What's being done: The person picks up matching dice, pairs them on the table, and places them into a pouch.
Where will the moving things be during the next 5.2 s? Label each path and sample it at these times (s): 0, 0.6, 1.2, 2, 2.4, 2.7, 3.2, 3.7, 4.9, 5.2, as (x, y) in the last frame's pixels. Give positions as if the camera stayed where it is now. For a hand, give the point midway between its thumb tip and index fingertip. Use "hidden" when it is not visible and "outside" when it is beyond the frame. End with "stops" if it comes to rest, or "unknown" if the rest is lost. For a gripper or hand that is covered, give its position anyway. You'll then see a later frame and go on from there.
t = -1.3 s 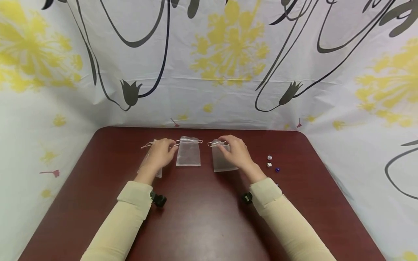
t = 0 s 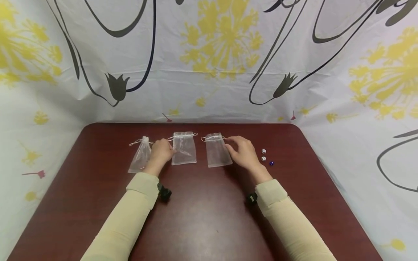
white die: (264, 151) hidden hidden (261, 152) (262, 151) (260, 149) (248, 146) (230, 149) (194, 178) (192, 182)
left hand: (177, 151) (177, 150) (186, 155) (188, 161) unknown
right hand: (230, 142) (260, 139) (265, 142) (266, 148) (265, 151) (263, 149) (250, 146) (232, 150) (195, 180) (194, 185)

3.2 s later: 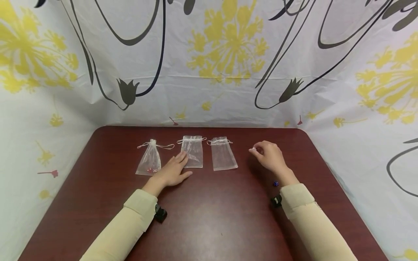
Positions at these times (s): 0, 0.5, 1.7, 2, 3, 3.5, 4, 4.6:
white die: (253, 149) (236, 153) (199, 181) (197, 184) (198, 188) stops
right hand: (255, 150) (238, 153) (201, 183) (199, 188) (200, 181) (218, 161) (236, 155) (259, 150)

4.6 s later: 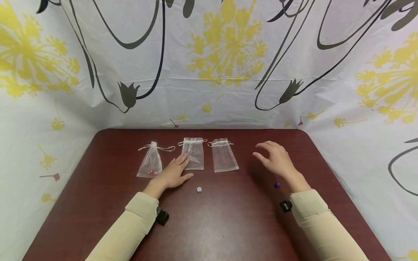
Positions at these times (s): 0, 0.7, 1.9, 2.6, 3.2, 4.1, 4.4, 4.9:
white die: (270, 164) (270, 164) (271, 165) (269, 159) (250, 162) (220, 175) (214, 183) (213, 184)
right hand: (259, 151) (280, 151) (273, 166) (271, 161) (252, 164) (221, 176) (216, 185) (215, 187)

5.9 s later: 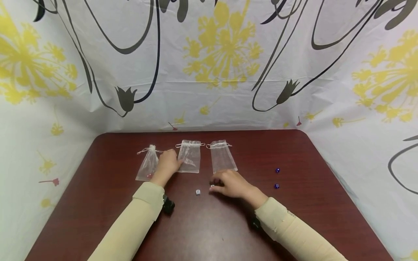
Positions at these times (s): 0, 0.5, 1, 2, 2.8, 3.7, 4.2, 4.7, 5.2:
sheer white drawstring pouch: (189, 157) (189, 156) (195, 152) (206, 153) (210, 160) (183, 160) (182, 163) (181, 165) (182, 167)
left hand: (183, 160) (185, 161) (190, 158) (197, 157) (200, 155) (179, 155) (176, 157) (176, 159) (177, 162)
right hand: (214, 187) (218, 177) (221, 164) (220, 148) (219, 153) (205, 174) (200, 189) (200, 194) (200, 187)

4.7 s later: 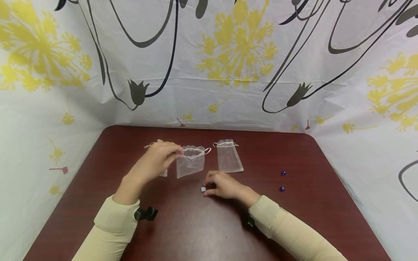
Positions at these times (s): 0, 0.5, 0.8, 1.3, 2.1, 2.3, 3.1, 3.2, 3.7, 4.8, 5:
sheer white drawstring pouch: (191, 162) (191, 164) (190, 163) (193, 164) (201, 164) stops
white die: (203, 189) (204, 183) (210, 169) (214, 148) (195, 176) (194, 175) stops
white die: (218, 185) (218, 185) (218, 185) (218, 185) (218, 185) (218, 185) (218, 185) (218, 185) (218, 185) (220, 175) (223, 163)
left hand: (186, 156) (187, 158) (186, 158) (190, 159) (198, 159) (197, 159) stops
right hand: (207, 192) (207, 185) (213, 171) (217, 151) (214, 152) (218, 153) (225, 170) (225, 171) (222, 177) (223, 177) (225, 165)

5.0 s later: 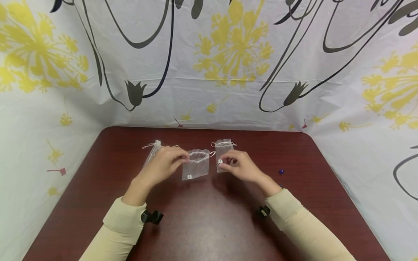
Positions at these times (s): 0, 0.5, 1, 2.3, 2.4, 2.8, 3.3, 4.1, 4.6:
sheer white drawstring pouch: (196, 165) (197, 164) (202, 163) (201, 163) (201, 164) (196, 165) (169, 165) (180, 170) (191, 165)
white die: (189, 177) (190, 176) (196, 174) (200, 174) (198, 175) (192, 172) (161, 175) (178, 176) (189, 177)
white die: (220, 162) (218, 148) hidden (207, 174) (205, 175) (199, 173) (166, 175) (183, 176) (194, 177)
left hand: (193, 161) (194, 161) (200, 159) (189, 156) (188, 156) (183, 159) (174, 158) (183, 154) (181, 152)
right hand: (223, 164) (220, 151) (212, 153) (223, 156) (224, 156) (224, 158) (224, 157) (200, 167) (208, 166)

